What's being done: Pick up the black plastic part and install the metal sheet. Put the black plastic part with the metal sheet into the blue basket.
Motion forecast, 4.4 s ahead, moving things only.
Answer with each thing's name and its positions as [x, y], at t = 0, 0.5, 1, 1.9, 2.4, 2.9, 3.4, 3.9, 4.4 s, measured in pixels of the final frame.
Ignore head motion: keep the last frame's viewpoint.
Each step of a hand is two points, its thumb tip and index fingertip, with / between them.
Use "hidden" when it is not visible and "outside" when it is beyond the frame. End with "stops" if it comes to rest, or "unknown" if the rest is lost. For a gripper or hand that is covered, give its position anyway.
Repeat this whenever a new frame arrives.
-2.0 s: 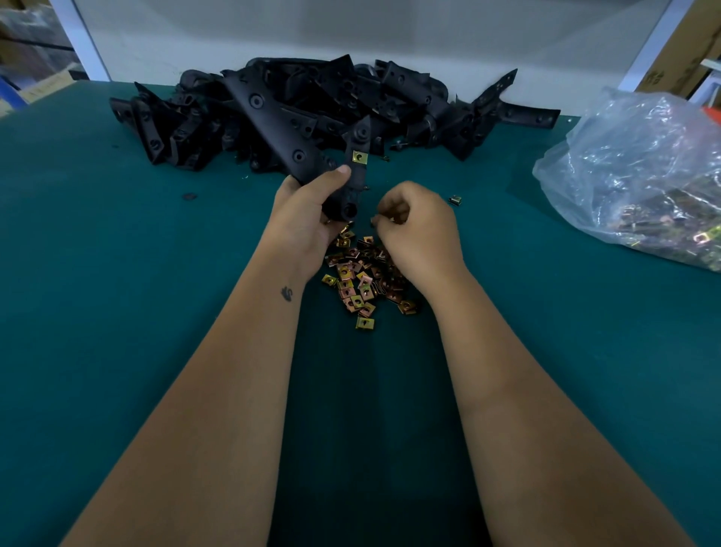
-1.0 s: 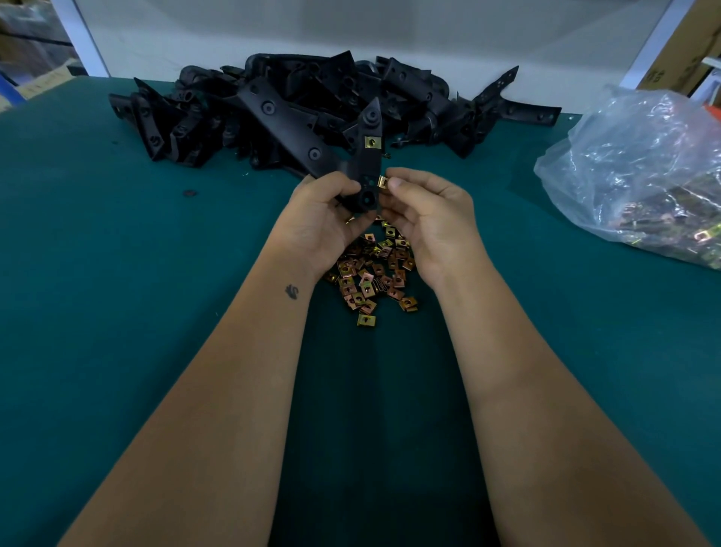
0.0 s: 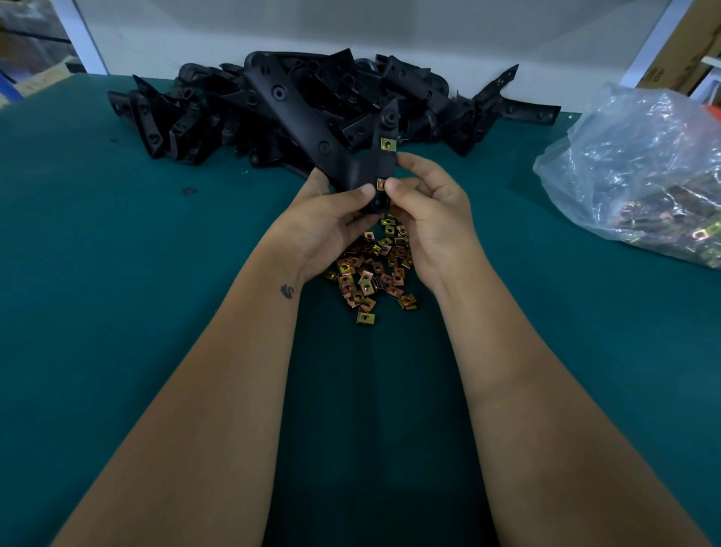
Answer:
black angled plastic part: [329, 149] [325, 142] [344, 162] outside outside hidden hidden hidden hidden
small brass metal clip: [382, 184] [384, 162] [423, 178] outside hidden hidden hidden hidden hidden
left hand: [375, 193]/[369, 156] [372, 173]/[367, 151] [387, 186]/[386, 173] outside outside outside [407, 178]/[452, 156] [303, 179]/[308, 159] [325, 179]/[308, 135]
right hand: [384, 187]/[389, 160] [405, 154]/[384, 145] [406, 183]/[414, 169] outside unknown

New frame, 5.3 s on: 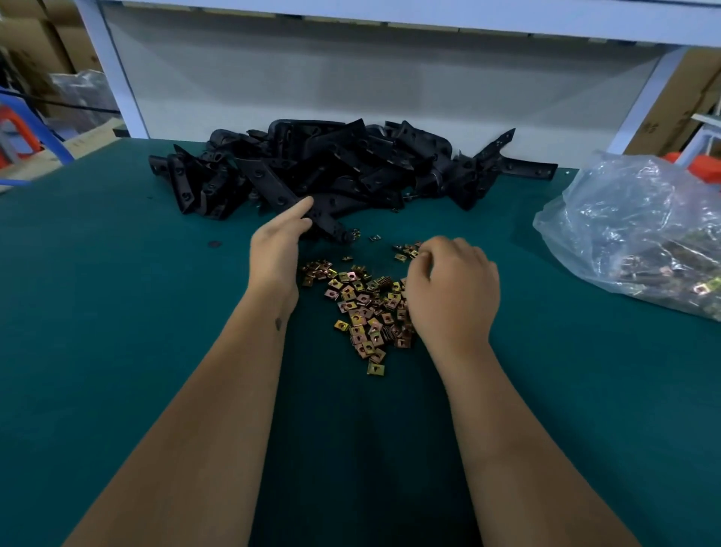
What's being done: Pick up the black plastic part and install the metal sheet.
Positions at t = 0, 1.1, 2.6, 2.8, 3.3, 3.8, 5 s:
black angled plastic part: [286, 197] [270, 189] [297, 218] [303, 216] [320, 220] [311, 222] [305, 219]
small brass metal clip: hidden hidden hidden [374, 285] [393, 245] [389, 245] [372, 250]
left hand: [308, 223]/[316, 197] [309, 222]/[310, 220] [342, 238]/[335, 234] [347, 237]/[341, 232] [365, 246]/[361, 232] [370, 247]/[350, 230] [364, 245]/[340, 226]
right hand: [430, 252]/[422, 256] [432, 241]/[425, 223] [375, 279]/[371, 278] [375, 288]/[369, 281] [396, 248]/[402, 239] [394, 246]/[395, 240] [370, 260]/[370, 254]

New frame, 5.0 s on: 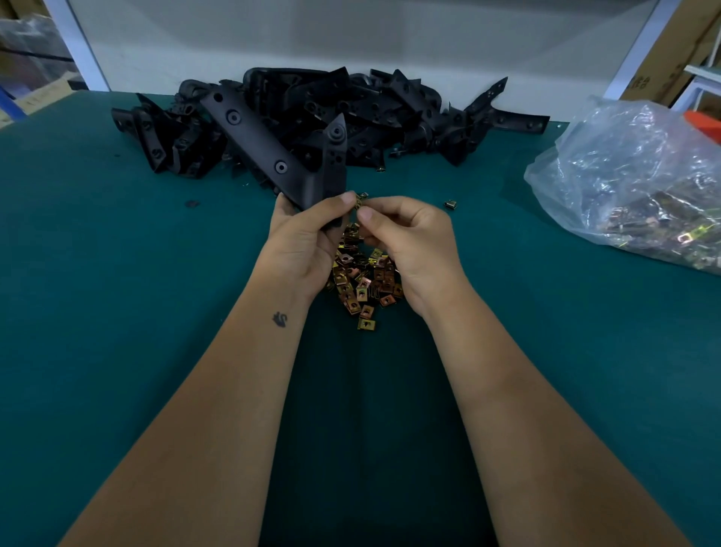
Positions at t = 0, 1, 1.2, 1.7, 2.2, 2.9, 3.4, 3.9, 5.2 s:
black angled plastic part: [287, 170] [292, 187] [273, 182] [273, 182] [277, 184] [292, 179] [323, 176] [324, 173] [271, 175]
small brass metal clip: [359, 203] [352, 205] [373, 198] hidden hidden hidden hidden hidden [454, 237]
small brass metal clip: hidden hidden hidden hidden hidden hidden [381, 188] [381, 185] [312, 154]
left hand: [351, 198]/[325, 178] [346, 198]/[346, 194] [334, 188]/[324, 182] [329, 190]/[318, 188] [333, 190]/[325, 190] [344, 192]/[326, 195] [351, 177]/[349, 195] [357, 179]/[353, 190] [302, 170]/[320, 178]
right hand: [358, 214]/[357, 207] [358, 212]/[353, 206] [378, 204]/[376, 200] [463, 215]/[470, 193] [376, 224]/[371, 210] [405, 229]/[391, 216] [382, 194]/[391, 185] [380, 195]/[390, 184] [470, 225]/[466, 193]

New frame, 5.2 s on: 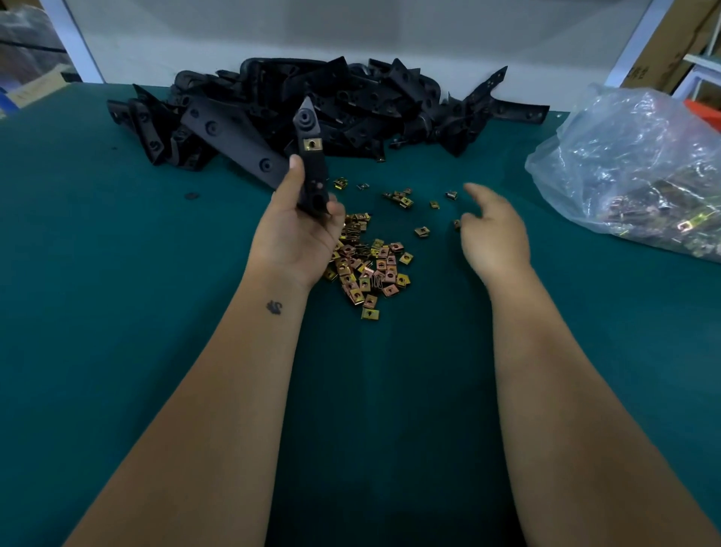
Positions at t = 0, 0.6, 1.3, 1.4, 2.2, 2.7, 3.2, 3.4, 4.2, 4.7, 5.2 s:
black angled plastic part: [273, 166] [279, 176] [303, 167] [307, 168] [300, 166] [303, 166] [306, 164] [313, 162] [313, 168] stops
small brass metal clip: [313, 144] [321, 156] [354, 153] [357, 152] [351, 145] [354, 148] [359, 149] [370, 147] [370, 146] [373, 147] [361, 136]
small brass metal clip: [421, 232] [409, 228] hidden hidden [372, 186] [368, 189] [367, 190] [372, 189] [390, 181] [384, 186] [378, 176]
left hand: [303, 161]/[321, 169] [312, 170]/[326, 178] [338, 169]/[341, 172] [343, 174]/[346, 173] [345, 189]/[358, 174] [344, 192]/[355, 178] [347, 195]/[358, 181] [360, 194]/[354, 170] [379, 200]/[352, 165] [379, 199]/[353, 169] [364, 196]/[353, 164]
right hand: [472, 216]/[467, 183] [416, 216]/[402, 208] [373, 199]/[372, 183] [375, 197]/[378, 182] [373, 194]/[371, 175] [367, 198]/[373, 184] [367, 195]/[366, 187] [376, 187]/[378, 178] [365, 185]/[387, 148] [367, 185]/[392, 139] [356, 182]/[372, 182]

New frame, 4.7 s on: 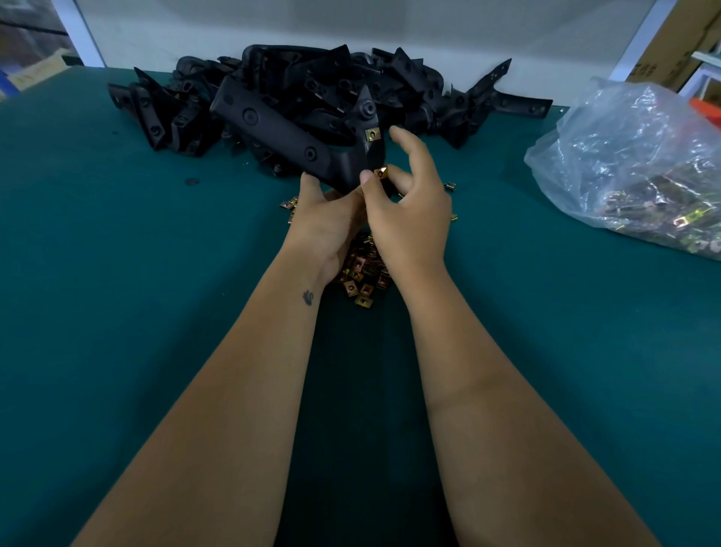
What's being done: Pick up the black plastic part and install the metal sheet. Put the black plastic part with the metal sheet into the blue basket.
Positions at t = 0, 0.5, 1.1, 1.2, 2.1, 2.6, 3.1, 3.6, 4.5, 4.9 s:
black angled plastic part: [314, 155] [312, 155] [329, 149] [336, 148] [325, 144] [320, 161] [491, 195] outside hidden hidden
small brass metal clip: [373, 134] [361, 123] [391, 135] [403, 143] [386, 124] [358, 108] [572, 140] outside hidden hidden
small brass metal clip: [382, 173] [377, 163] [394, 173] [395, 172] [400, 165] [387, 145] [596, 186] outside hidden hidden
left hand: [378, 187]/[352, 157] [363, 184]/[353, 152] [373, 191]/[367, 151] [378, 194]/[374, 153] [333, 149]/[336, 146] [302, 148]/[310, 152] [460, 177]/[465, 157] outside outside [481, 234]/[522, 234]
right hand: [366, 173]/[392, 127] [354, 169]/[371, 170] [374, 162]/[387, 170] [382, 157]/[394, 161] [370, 169]/[381, 180] [368, 180]/[368, 181] [514, 206]/[524, 203] outside outside [541, 246]/[535, 233]

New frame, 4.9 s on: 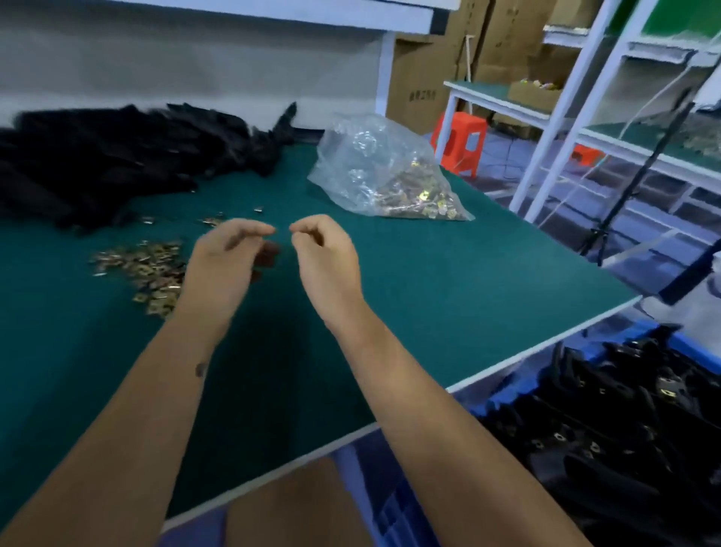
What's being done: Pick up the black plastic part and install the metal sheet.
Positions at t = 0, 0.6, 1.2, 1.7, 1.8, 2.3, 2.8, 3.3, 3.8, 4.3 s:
black angled plastic part: hidden [69, 196] [45, 197] [94, 185] [92, 190] [23, 256] [30, 249] [30, 250] [20, 248] [23, 244]
left hand: [255, 240]/[276, 232] [68, 239]/[91, 228] [24, 235]/[3, 218] [82, 235]/[56, 218] [105, 238]/[77, 211] [80, 236]/[73, 236] [87, 250]/[65, 220] [99, 243]/[82, 236] [68, 241]/[58, 218] [82, 235]/[64, 221]
right hand: [298, 238]/[287, 229] [163, 245]/[155, 253] [164, 239]/[157, 237] [147, 232]/[152, 212] [151, 226]/[150, 199] [171, 236]/[148, 232] [151, 266]/[152, 261] [162, 261]/[141, 245] [142, 253]/[140, 258] [112, 277]/[117, 282]

